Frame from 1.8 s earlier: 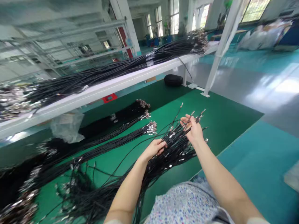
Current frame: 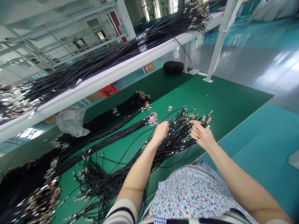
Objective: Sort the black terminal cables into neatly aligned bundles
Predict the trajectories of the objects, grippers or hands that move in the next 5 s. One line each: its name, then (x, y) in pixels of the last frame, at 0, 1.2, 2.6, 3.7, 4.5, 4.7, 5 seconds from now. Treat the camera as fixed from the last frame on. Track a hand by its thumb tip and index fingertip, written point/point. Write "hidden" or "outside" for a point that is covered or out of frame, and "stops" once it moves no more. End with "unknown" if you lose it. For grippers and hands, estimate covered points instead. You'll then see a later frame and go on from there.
bundle of black terminal cables: (185, 143) (192, 144) (194, 143) (194, 149) stops
left hand: (168, 122)/(167, 131) (193, 137)/(193, 143) (190, 140)/(188, 142) (192, 146)/(189, 145) (212, 131)/(209, 133) (204, 127)/(204, 130) (190, 152)/(186, 152)
right hand: (194, 122)/(191, 123) (192, 128)/(190, 130) (198, 124)/(200, 130) (204, 132)/(204, 137) (202, 132)/(202, 130) (200, 131)/(201, 129) (199, 129)/(201, 129)

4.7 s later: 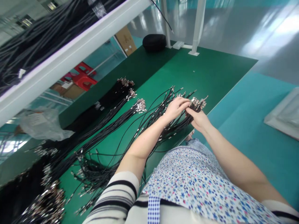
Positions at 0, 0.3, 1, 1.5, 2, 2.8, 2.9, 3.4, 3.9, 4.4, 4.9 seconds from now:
bundle of black terminal cables: (182, 124) (183, 127) (184, 134) (184, 133) (182, 135) (183, 136) (183, 136) (183, 136) (183, 137) (182, 138) (183, 135)
left hand: (189, 104)/(190, 107) (179, 131)/(176, 131) (179, 133)/(180, 131) (180, 129)/(179, 130) (168, 114)/(166, 122) (174, 125)/(171, 124) (172, 123)/(171, 124) (177, 116)/(176, 117) (177, 119)/(176, 119) (182, 115)/(180, 117) (172, 115)/(168, 114)
right hand: (186, 109)/(187, 107) (186, 107)/(188, 107) (195, 118)/(194, 118) (196, 117)/(195, 118) (196, 116)/(195, 118) (193, 118)/(196, 119) (193, 118)/(196, 119) (192, 116)/(193, 117) (193, 116)/(194, 117) (192, 117)/(193, 116) (196, 118)/(197, 119)

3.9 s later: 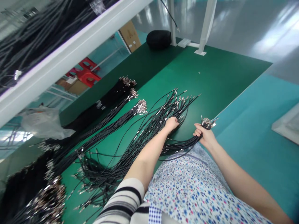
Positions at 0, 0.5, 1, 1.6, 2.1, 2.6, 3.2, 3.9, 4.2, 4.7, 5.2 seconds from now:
bundle of black terminal cables: (183, 145) (182, 146) (184, 142) (186, 138) (185, 143) (162, 134) (184, 146) (182, 133) (179, 131) (179, 140) (177, 146)
left hand: (178, 124)/(177, 123) (183, 121)/(181, 122) (173, 119)/(169, 118) (193, 121)/(193, 124) (183, 123)/(182, 128) (153, 126)/(157, 124) (182, 117)/(181, 116) (182, 109)/(182, 109) (174, 131)/(172, 132) (171, 136)/(169, 137) (158, 106)/(158, 112)
right hand: (195, 124)/(197, 125) (195, 125)/(195, 123) (198, 126)/(200, 126) (194, 119)/(194, 120) (198, 121)/(197, 122) (159, 115)/(160, 113) (200, 126)/(205, 132) (193, 111)/(192, 112) (193, 108)/(192, 109) (195, 119)/(195, 120) (194, 126)/(196, 129)

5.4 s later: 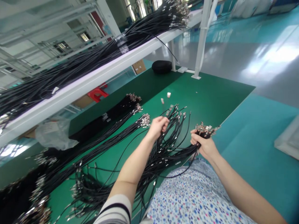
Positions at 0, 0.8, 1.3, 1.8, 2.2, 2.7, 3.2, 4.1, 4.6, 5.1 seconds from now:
bundle of black terminal cables: (181, 154) (185, 148) (183, 144) (179, 143) (177, 143) (185, 161) (186, 156) (189, 148) (188, 146) (185, 164)
left hand: (168, 117)/(167, 121) (183, 128)/(183, 131) (180, 124)/(179, 127) (174, 115)/(175, 117) (168, 115)/(172, 116) (192, 148)/(192, 149) (178, 135)/(177, 134) (187, 125)/(186, 124) (191, 138)/(195, 134) (167, 156)/(170, 158)
right hand: (192, 133)/(193, 132) (194, 127)/(195, 130) (183, 125)/(185, 128) (173, 127)/(177, 128) (174, 126)/(175, 126) (189, 133)/(192, 133) (198, 136)/(201, 139) (196, 130)/(198, 134) (195, 126)/(193, 126) (208, 148)/(208, 143)

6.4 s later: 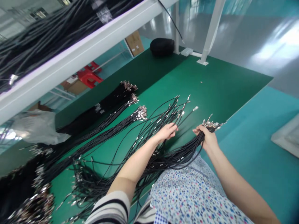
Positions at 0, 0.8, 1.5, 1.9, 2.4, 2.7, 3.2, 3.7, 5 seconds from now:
bundle of black terminal cables: (182, 152) (181, 159) (178, 160) (180, 157) (183, 160) (181, 159) (182, 156) (181, 150) (180, 154)
left hand: (178, 125)/(179, 130) (184, 134)/(182, 139) (161, 149)/(161, 149) (175, 158)/(171, 156) (186, 140)/(187, 148) (187, 139)/(187, 150) (172, 124)/(168, 118) (174, 125)/(173, 127) (185, 135)/(181, 141)
right hand: (198, 126)/(200, 126) (182, 129)/(182, 126) (184, 125)/(187, 126) (183, 127)/(186, 128) (186, 131)/(186, 128) (186, 133)/(186, 131) (194, 130)/(196, 128) (191, 123)/(193, 122) (187, 125)/(187, 123)

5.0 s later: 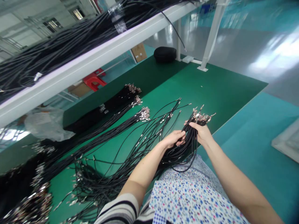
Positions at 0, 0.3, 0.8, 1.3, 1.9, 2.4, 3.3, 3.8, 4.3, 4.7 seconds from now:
bundle of black terminal cables: (183, 150) (183, 150) (183, 150) (183, 150) (185, 153) (184, 150) (187, 158) (188, 150) (185, 152) (180, 149)
left hand: (187, 132)/(184, 139) (183, 130)/(184, 137) (187, 129)/(187, 131) (188, 130)/(188, 131) (191, 140)/(186, 143) (185, 125)/(186, 130) (198, 142)/(196, 144) (188, 131)/(187, 130) (194, 142)/(195, 145) (166, 124)/(165, 123)
right hand: (189, 123)/(189, 121) (187, 123)/(188, 121) (188, 124)/(189, 121) (190, 124)/(192, 122) (193, 128)/(192, 125) (189, 125)/(191, 125) (199, 134)/(199, 131) (200, 132)/(202, 132) (196, 129)/(199, 129) (195, 127)/(198, 128)

